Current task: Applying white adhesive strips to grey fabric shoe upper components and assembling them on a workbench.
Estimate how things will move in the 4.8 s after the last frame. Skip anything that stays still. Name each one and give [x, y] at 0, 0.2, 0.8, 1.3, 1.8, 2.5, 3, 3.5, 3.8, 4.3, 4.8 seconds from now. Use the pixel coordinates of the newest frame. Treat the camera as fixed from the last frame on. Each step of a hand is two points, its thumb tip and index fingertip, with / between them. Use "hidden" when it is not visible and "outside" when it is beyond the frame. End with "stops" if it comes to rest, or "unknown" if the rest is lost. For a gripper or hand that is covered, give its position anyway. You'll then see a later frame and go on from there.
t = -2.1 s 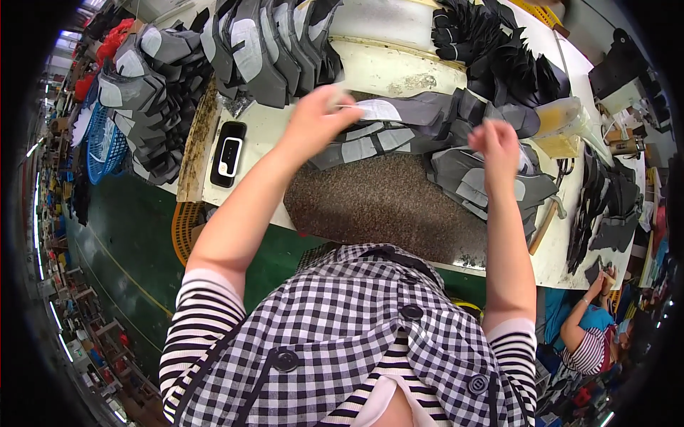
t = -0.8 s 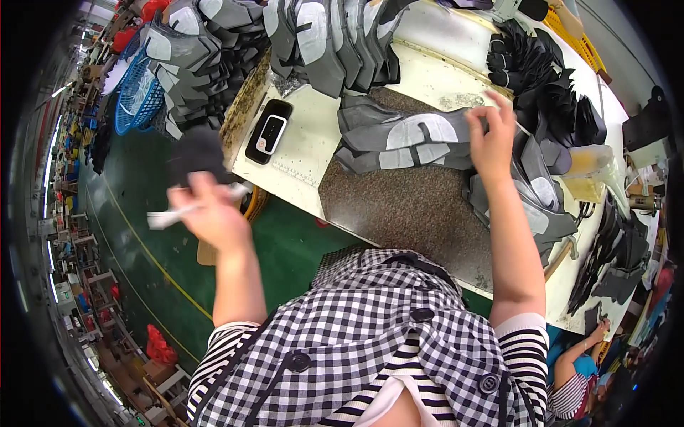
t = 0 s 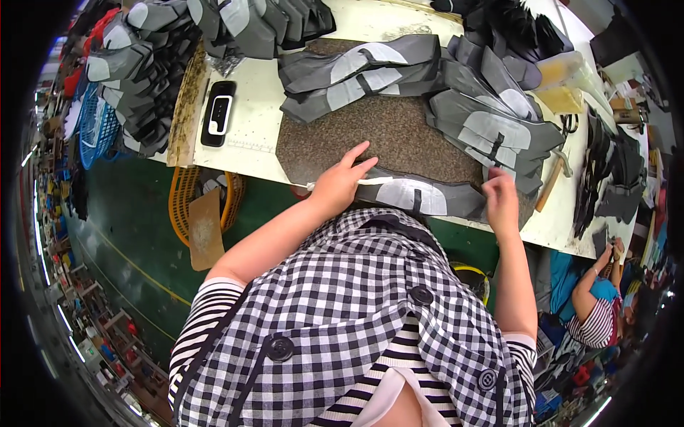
bundle of white adhesive strips: [318, 188] [344, 197] [343, 198] [342, 198] [348, 195] [360, 197] [367, 181] [369, 178] [357, 175] [413, 191] [414, 189]
grey fabric shoe upper: [415, 195] [413, 195] [408, 194] [412, 195] [415, 193] [414, 181] stops
thin white adhesive strip: hidden [427, 174] [390, 173] [411, 176] [416, 177] [407, 164] [399, 150] [413, 161] [431, 171] [424, 169] [429, 170]
left hand: [355, 180]/[373, 164] [358, 194]/[377, 176] [362, 198]/[378, 174] [361, 197]/[382, 171] [360, 196]/[383, 168] [367, 208]/[379, 171] [380, 177]/[390, 157] [378, 174]/[397, 149] [375, 173]/[402, 153] [421, 194]/[448, 179] [424, 194]/[449, 183]
right hand: [486, 185]/[489, 184] [442, 186]/[443, 183] [408, 180]/[405, 178] [438, 186]/[441, 184] [447, 191]/[450, 189] [404, 164]/[409, 161] [404, 156]/[409, 157] [426, 171]/[431, 171] [460, 191]/[461, 193] [455, 189]/[461, 190] [464, 192]/[468, 188]

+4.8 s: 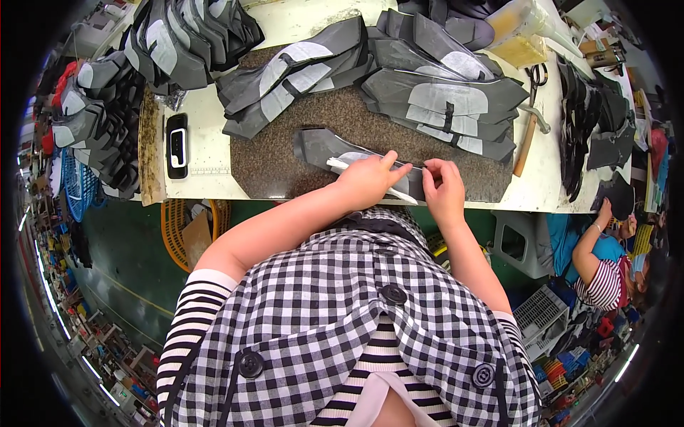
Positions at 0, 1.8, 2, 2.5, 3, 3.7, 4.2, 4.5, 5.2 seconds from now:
bundle of white adhesive strips: [372, 179] [307, 178] [308, 199] [313, 183] [320, 182] [314, 176] [256, 118] [304, 131] [310, 122]
grey fabric shoe upper: [376, 171] [371, 172] [370, 171] [372, 170] [379, 175] [371, 171] [445, 89] [453, 74] [453, 74]
grey fabric shoe upper: [292, 88] [292, 88] [292, 88] [292, 88] [292, 88] [292, 88] [292, 88] [292, 88] [275, 84]
thin white adhesive strip: [385, 157] [361, 155] [358, 152] [352, 146] [390, 159] [379, 155] hidden hidden hidden
left hand: [384, 183]/[408, 166] [319, 209]/[310, 168] [318, 193]/[321, 170] [334, 175]/[341, 149] [344, 174]/[354, 147] [323, 168]/[337, 144] [264, 120]/[271, 109] [314, 120]/[318, 90] [310, 119]/[318, 99]
right hand: [427, 172]/[431, 166] [370, 160]/[372, 155] [361, 154]/[366, 151] [356, 150]/[361, 149] [423, 171]/[428, 172] [413, 173]/[421, 162] [437, 121]/[439, 72] [323, 73]/[310, 46] [306, 90]/[296, 56]

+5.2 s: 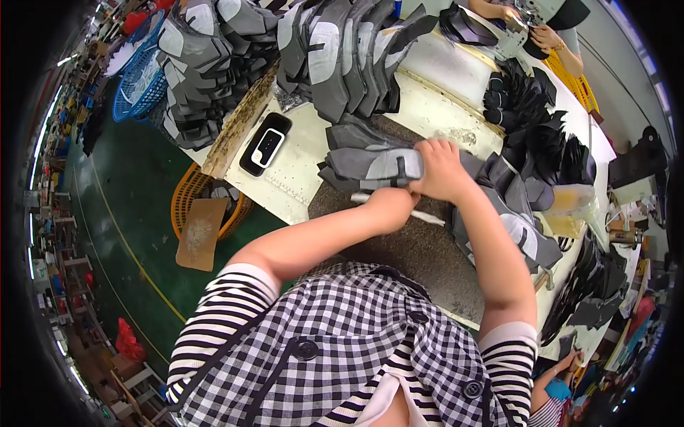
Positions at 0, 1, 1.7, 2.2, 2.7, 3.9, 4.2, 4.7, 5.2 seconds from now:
bundle of white adhesive strips: [398, 208] [369, 127] [415, 259] [420, 241] [396, 185] [376, 220] [404, 241] [379, 277] [378, 277]
grey fabric shoe upper: [391, 174] [358, 270] [400, 282] [396, 274] [423, 300] [434, 290] [434, 290] [432, 286] [429, 283]
grey fabric shoe upper: [393, 164] [365, 258] [397, 266] [396, 252] [360, 205] stops
thin white adhesive strip: hidden hidden hidden hidden hidden [390, 210] [438, 236] [424, 263] [415, 259]
left hand: [400, 207]/[413, 194] [363, 134]/[362, 132] [403, 272]/[402, 263] [402, 251]/[403, 246] [379, 193]/[390, 192] [394, 222]/[396, 224] [411, 253]/[415, 251] [387, 278]/[404, 271] [392, 277]/[410, 262]
right hand: [412, 184]/[420, 151] [381, 298]/[373, 288] [409, 288]/[407, 282] [399, 290]/[399, 286] [443, 300]/[448, 288] [406, 225]/[396, 208] [442, 234]/[437, 226] [427, 271]/[430, 272] [417, 265]/[422, 266]

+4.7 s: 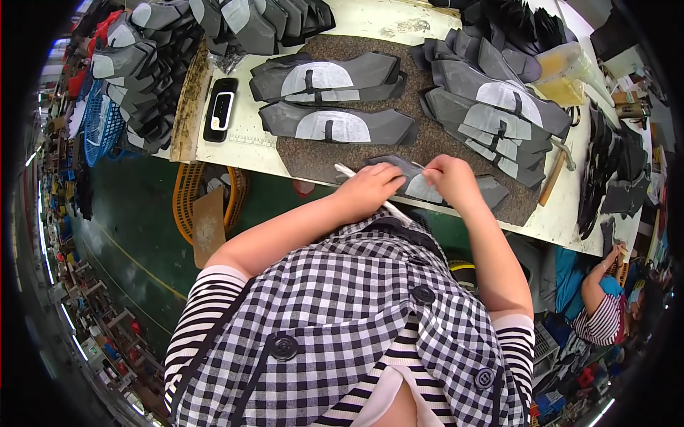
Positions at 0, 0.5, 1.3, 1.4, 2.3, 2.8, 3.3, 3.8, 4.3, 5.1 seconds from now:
bundle of white adhesive strips: [374, 194] [374, 196] [377, 196] [377, 195] [358, 148] [388, 152] [387, 131] [384, 154] [373, 160] [335, 186]
grey fabric shoe upper: [436, 188] [433, 187] [437, 191] [437, 190] [506, 125] [517, 107] stops
grey fabric shoe upper: [332, 126] [332, 126] [332, 126] [332, 126] [332, 126] [332, 126] [332, 126] [332, 126] [332, 126] [392, 173]
thin white adhesive strip: [420, 165] [409, 166] [443, 174] [443, 174] hidden hidden hidden hidden hidden hidden
thin white adhesive strip: hidden hidden hidden hidden hidden hidden [403, 138] [417, 129] [413, 181] [383, 155]
left hand: [383, 193]/[400, 180] [389, 191]/[403, 170] [399, 194]/[411, 165] [399, 195]/[412, 166] [380, 150]/[387, 147] [408, 157]/[409, 168] [387, 136]/[388, 135] [403, 149]/[401, 143] [354, 115]/[368, 126] [362, 190]/[368, 166]
right hand: [426, 173]/[430, 174] [414, 172]/[421, 172] [477, 182]/[478, 183] [474, 182]/[477, 184] [499, 154]/[517, 113] [400, 149]/[399, 140] [410, 145]/[411, 141] [412, 142]/[412, 139] [462, 139]/[460, 148] [393, 159]/[395, 158]

